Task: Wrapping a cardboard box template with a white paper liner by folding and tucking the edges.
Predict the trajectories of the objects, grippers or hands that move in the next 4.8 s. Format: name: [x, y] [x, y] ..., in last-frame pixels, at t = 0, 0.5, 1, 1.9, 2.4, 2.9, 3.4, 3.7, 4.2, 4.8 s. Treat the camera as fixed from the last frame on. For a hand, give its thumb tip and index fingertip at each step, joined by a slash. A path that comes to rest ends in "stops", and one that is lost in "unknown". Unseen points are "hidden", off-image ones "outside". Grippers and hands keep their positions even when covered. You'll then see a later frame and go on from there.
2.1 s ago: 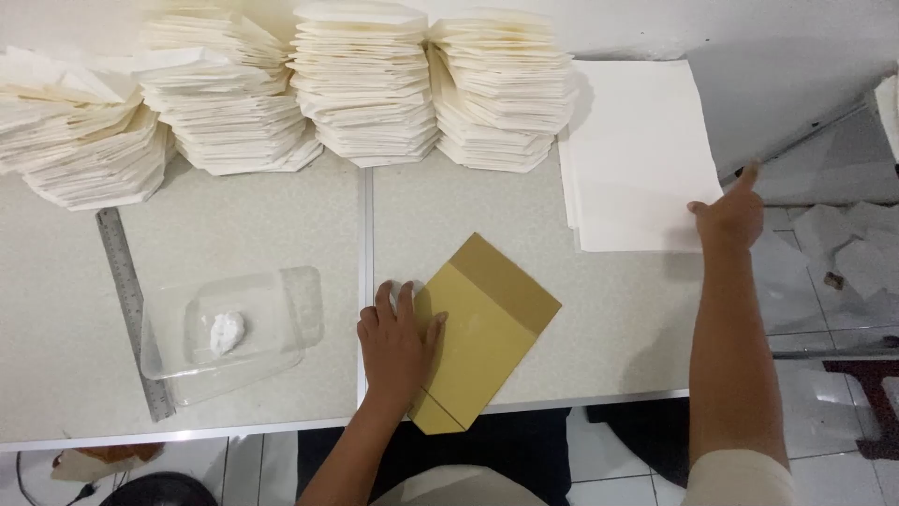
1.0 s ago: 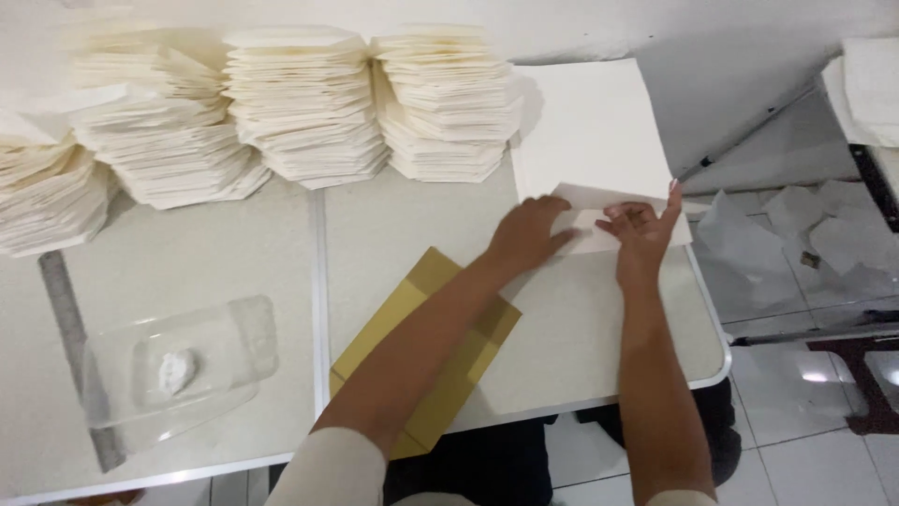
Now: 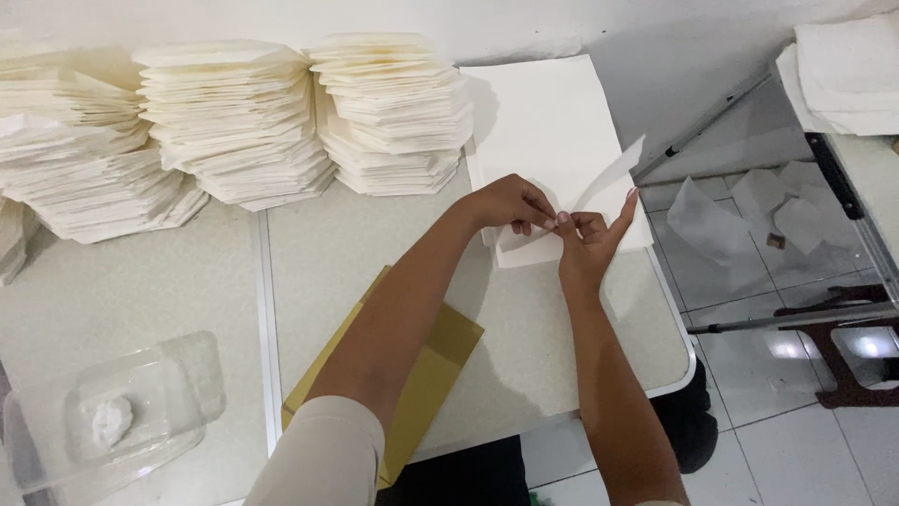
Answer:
mustard-yellow cardboard box template: [405, 377] [405, 377] [405, 377] [405, 377] [405, 377] [405, 377] [395, 449] [491, 368] [626, 215] [420, 338]
white paper liner sheet: [583, 194] [586, 181] [585, 181] [598, 58] [488, 230] [379, 304] [369, 305] [368, 307] [368, 315] [369, 430]
left hand: [549, 228]/[551, 219] [548, 232]/[550, 221] [548, 233]/[547, 224] [538, 104]/[524, 106] [391, 359]/[405, 334] [306, 429]/[301, 423] [300, 432]/[296, 420] [281, 421]/[277, 407] [244, 433]/[259, 416] [309, 427]/[294, 377]
right hand: [563, 210]/[637, 193] [555, 214]/[630, 191] [552, 215]/[625, 190] [555, 241]/[590, 182] [583, 222]/[630, 197] [469, 344]/[508, 282] [464, 398]/[511, 315] [571, 351]/[612, 284] [745, 220]/[745, 188] [456, 268]/[431, 195]

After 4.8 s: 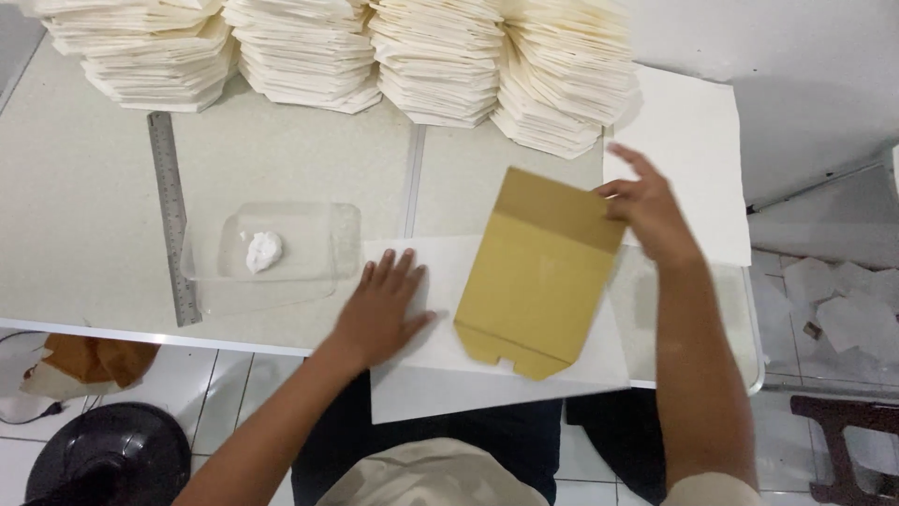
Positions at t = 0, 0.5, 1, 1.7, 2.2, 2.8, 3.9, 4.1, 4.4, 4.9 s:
mustard-yellow cardboard box template: [541, 273] [503, 275] [501, 268] [491, 261] [485, 250] [487, 246] stops
white paper liner sheet: [457, 344] [484, 283] stops
left hand: [431, 313]/[424, 270] [440, 273]/[437, 232] [436, 265]/[436, 225] [453, 329]/[440, 237] [446, 320]/[435, 234] [446, 314]/[437, 231] stops
right hand: [610, 216]/[609, 147] [557, 225]/[571, 174] [546, 284]/[571, 238] [546, 293]/[562, 244] [540, 291]/[553, 243] [541, 291]/[555, 241] [540, 290]/[551, 240] [541, 291]/[554, 238] [545, 292]/[570, 235] [541, 283]/[569, 226]

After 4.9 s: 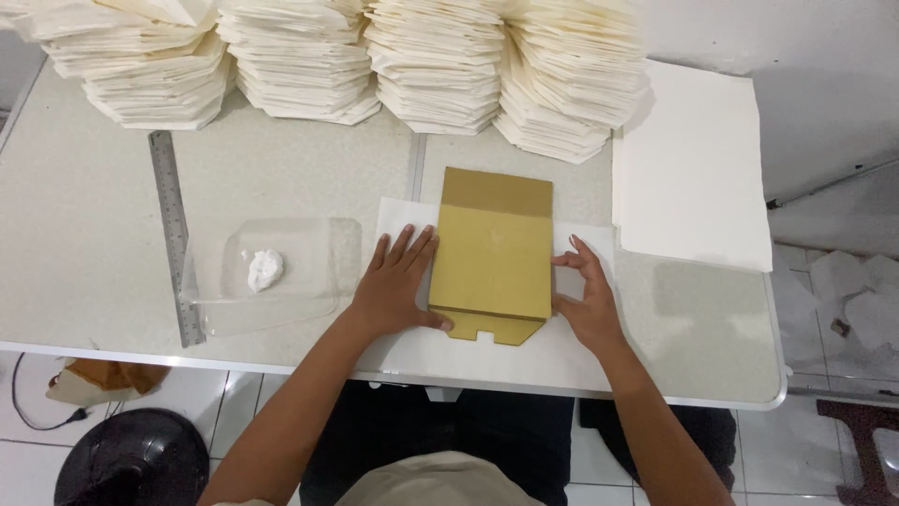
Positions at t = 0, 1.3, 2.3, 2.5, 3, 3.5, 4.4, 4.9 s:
mustard-yellow cardboard box template: [492, 256] [496, 236] [505, 239] stops
white paper liner sheet: [489, 294] [489, 294] [489, 294] [489, 294] [493, 294] [498, 298] [501, 299] [511, 299]
left hand: [452, 329]/[437, 240] [455, 324]/[440, 238] [439, 263]/[407, 193] [438, 264]/[392, 205] [425, 269]/[376, 243] [423, 275]/[393, 237] [498, 298]/[506, 247] [484, 288]/[490, 247]
right hand: [547, 297]/[575, 237] [554, 264]/[561, 226] [547, 273]/[548, 232] [546, 273]/[548, 230] [546, 273]/[550, 230] [546, 273]/[549, 231] [549, 275]/[553, 233] [494, 337]/[516, 257]

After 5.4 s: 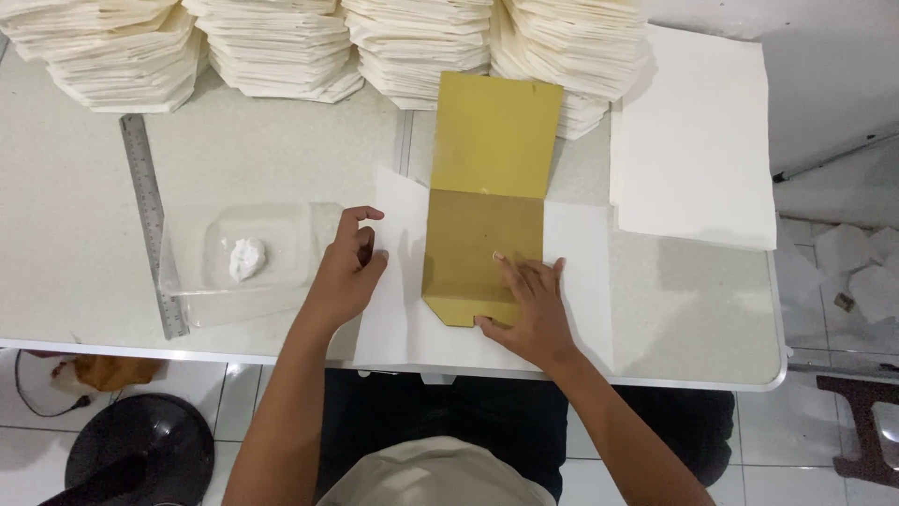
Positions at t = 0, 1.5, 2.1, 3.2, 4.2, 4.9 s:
mustard-yellow cardboard box template: [487, 222] [505, 209] stops
white paper liner sheet: [480, 284] [501, 284] [498, 284] [493, 282] stops
left hand: [377, 258]/[381, 224] [497, 281]/[503, 245] [487, 279]/[494, 249] [469, 241]/[444, 199] [472, 250]/[449, 209] [438, 367]/[444, 253]
right hand: [481, 321]/[496, 255] [490, 331]/[523, 250] [505, 312]/[527, 244] [492, 298]/[521, 243] [488, 295]/[510, 243] [484, 294]/[512, 242]

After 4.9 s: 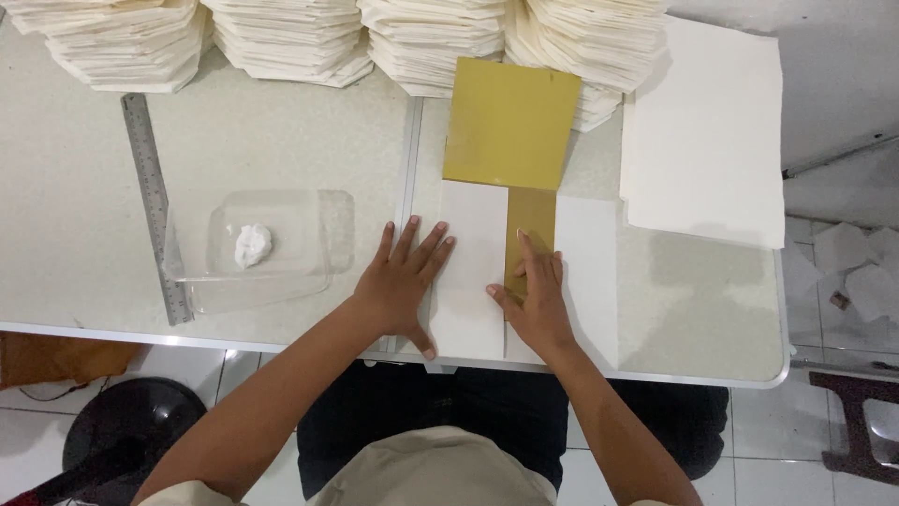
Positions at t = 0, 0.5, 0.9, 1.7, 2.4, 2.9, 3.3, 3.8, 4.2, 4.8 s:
mustard-yellow cardboard box template: [515, 201] [515, 201] [515, 201] [515, 201] [515, 201] [515, 201] [515, 201] [515, 201] [515, 201] [512, 149]
left hand: [445, 358]/[452, 244] [496, 275]/[469, 228] [496, 275]/[472, 226] [493, 275]/[470, 226] [489, 273]/[471, 225] [504, 289]/[473, 224] [506, 308]/[490, 233] stops
right hand: [491, 286]/[520, 234] [512, 283]/[556, 233] [552, 280]/[632, 226] [578, 233]/[614, 170] [494, 245]/[491, 191] [503, 256]/[511, 205] [536, 237]/[544, 194] [526, 351]/[515, 308] [527, 254]/[527, 209] [554, 189]/[632, 147]

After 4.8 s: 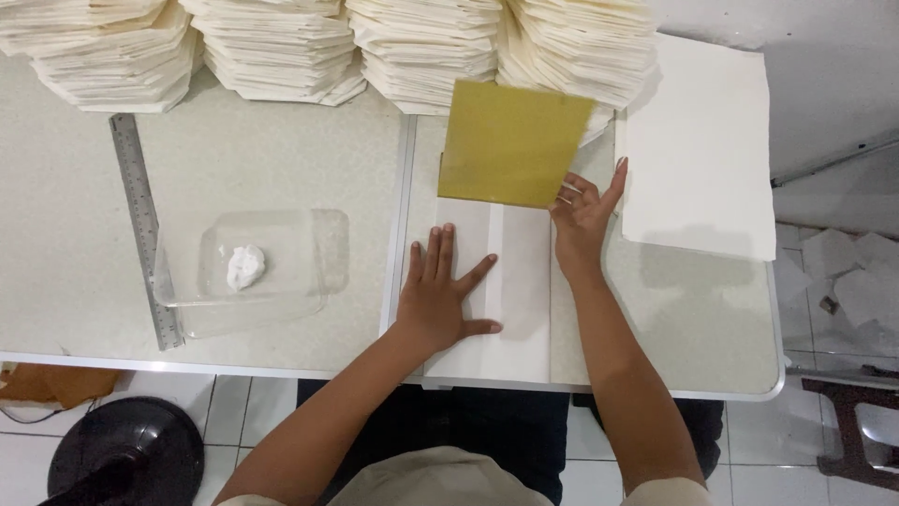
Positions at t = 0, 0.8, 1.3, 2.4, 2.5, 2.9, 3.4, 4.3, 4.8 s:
mustard-yellow cardboard box template: [507, 166] [501, 168] [498, 184] stops
left hand: [506, 324]/[493, 253] [500, 315]/[491, 254] [487, 300]/[481, 251] [479, 297]/[483, 253] [480, 298]/[483, 253] [479, 300]/[481, 253] [487, 296]/[488, 252] [481, 301]/[470, 252] [478, 297]/[468, 243]
right hand: [550, 206]/[626, 164] [549, 203]/[599, 159] [483, 299]/[483, 254] [492, 253]/[497, 213] [485, 253]/[494, 216] [489, 240]/[502, 194] [236, 353]/[223, 271] [458, 247]/[473, 198] [474, 265]/[492, 218]

